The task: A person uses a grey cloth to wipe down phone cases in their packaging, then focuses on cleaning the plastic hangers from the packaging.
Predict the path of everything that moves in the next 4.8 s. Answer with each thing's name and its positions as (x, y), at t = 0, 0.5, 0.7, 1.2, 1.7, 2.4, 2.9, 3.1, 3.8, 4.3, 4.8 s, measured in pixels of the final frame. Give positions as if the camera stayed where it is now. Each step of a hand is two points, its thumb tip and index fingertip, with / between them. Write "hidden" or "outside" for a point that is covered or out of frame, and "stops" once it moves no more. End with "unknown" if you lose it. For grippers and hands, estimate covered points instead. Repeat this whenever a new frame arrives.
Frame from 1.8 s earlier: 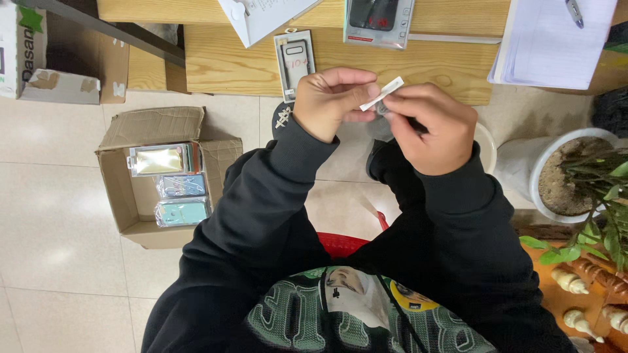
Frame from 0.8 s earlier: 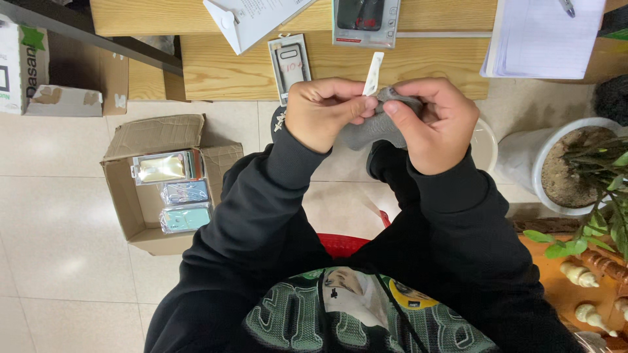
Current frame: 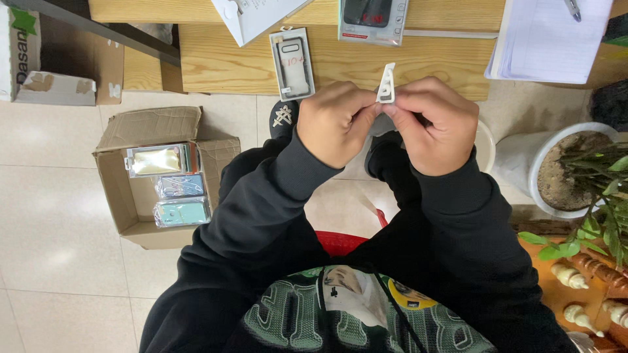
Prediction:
white plastic hanger: (387, 84) (390, 95) (390, 96) (389, 94) (387, 90) (386, 96) (388, 87) (385, 85) (396, 100) (401, 100) (399, 107)
grey cloth: (383, 123) (385, 130) (384, 130) (384, 124) (385, 131) (382, 127) (386, 126) (383, 132) (404, 122) (411, 117) (411, 111)
left hand: (376, 103)/(379, 110) (375, 107)/(378, 109) (373, 108)/(376, 110) (373, 108)/(375, 112) (373, 111)/(373, 116) (370, 111)/(368, 122) (370, 105)/(372, 113) (374, 106)/(374, 116) (385, 119)/(379, 129) (395, 126)/(396, 107) (408, 135)/(405, 95)
right hand: (385, 100)/(389, 108) (393, 101)/(391, 119) (392, 103)/(390, 118) (393, 102)/(388, 117) (387, 104)/(388, 108) (396, 104)/(383, 118) (396, 100)/(395, 107) (391, 99)/(392, 107) (407, 92)/(412, 89) (411, 92)/(421, 92) (409, 97)/(415, 96)

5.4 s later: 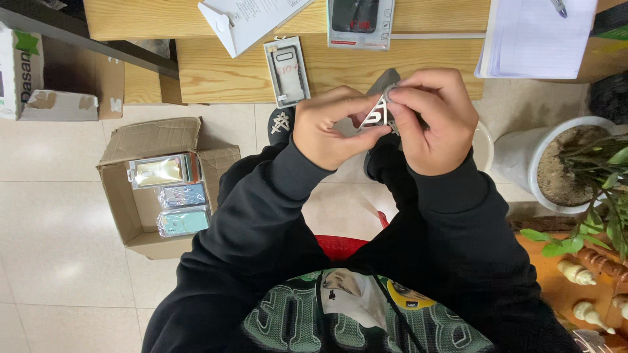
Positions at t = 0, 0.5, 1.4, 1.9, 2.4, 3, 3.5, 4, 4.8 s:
white plastic hanger: (376, 113) (379, 119) (377, 120) (373, 132) (381, 122) (382, 118) (384, 104) (372, 100) (377, 107)
grey cloth: (387, 98) (397, 128) (395, 129) (394, 142) (385, 106) (377, 113) (373, 98) (371, 100) (385, 111)
left hand: (384, 128)/(383, 103) (387, 136)/(383, 110) (383, 148)/(379, 116) (375, 152)/(378, 125) (384, 140)/(380, 116) (383, 134)/(378, 117) (382, 117)/(382, 107) (372, 110)/(370, 99) (382, 121)/(376, 101)
right hand: (397, 95)/(392, 97) (398, 102)/(393, 106) (394, 107)/(387, 112) (404, 123)/(400, 121) (397, 115)/(394, 117) (394, 117)/(393, 117) (391, 107)/(389, 108) (391, 103)/(378, 106) (399, 107)/(403, 105)

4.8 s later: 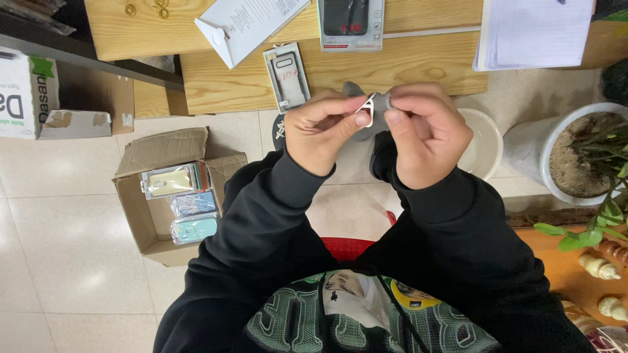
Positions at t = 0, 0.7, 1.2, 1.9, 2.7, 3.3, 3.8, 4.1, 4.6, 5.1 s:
white plastic hanger: (366, 109) (365, 105) (354, 95) (365, 96) (365, 98) (380, 107) (375, 116) (370, 118) (370, 128) (369, 125)
grey cloth: (374, 112) (371, 113) (359, 129) (359, 122) (366, 131) (369, 154) (378, 137) (375, 143) (371, 149) (378, 147)
left hand: (372, 122)/(365, 103) (375, 122)/(367, 104) (362, 115)/(353, 98) (358, 116)/(362, 114) (357, 119)/(358, 119) (368, 124)/(375, 127) (373, 126)/(366, 114) (372, 127)/(374, 105) (366, 131)/(375, 122) (367, 129)/(374, 116)
right hand: (387, 108)/(391, 105) (390, 93)/(387, 93) (373, 108)/(372, 111) (371, 109)/(369, 108) (382, 117)/(379, 110) (376, 119)/(383, 107) (380, 118)/(388, 104) (375, 115)/(383, 109) (376, 117)/(387, 118) (377, 115)/(399, 117)

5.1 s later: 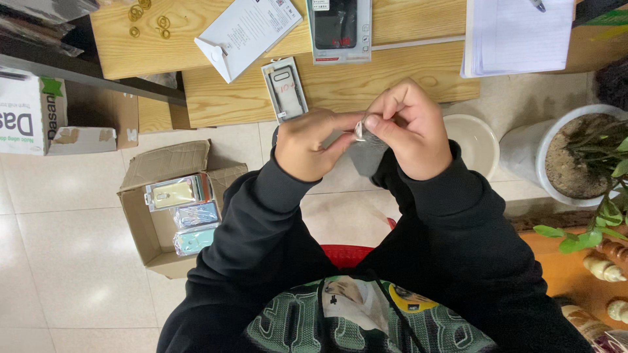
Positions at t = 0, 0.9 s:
grey cloth: (368, 152) (378, 138)
right hand: (366, 122)/(386, 123) (371, 126)/(372, 117)

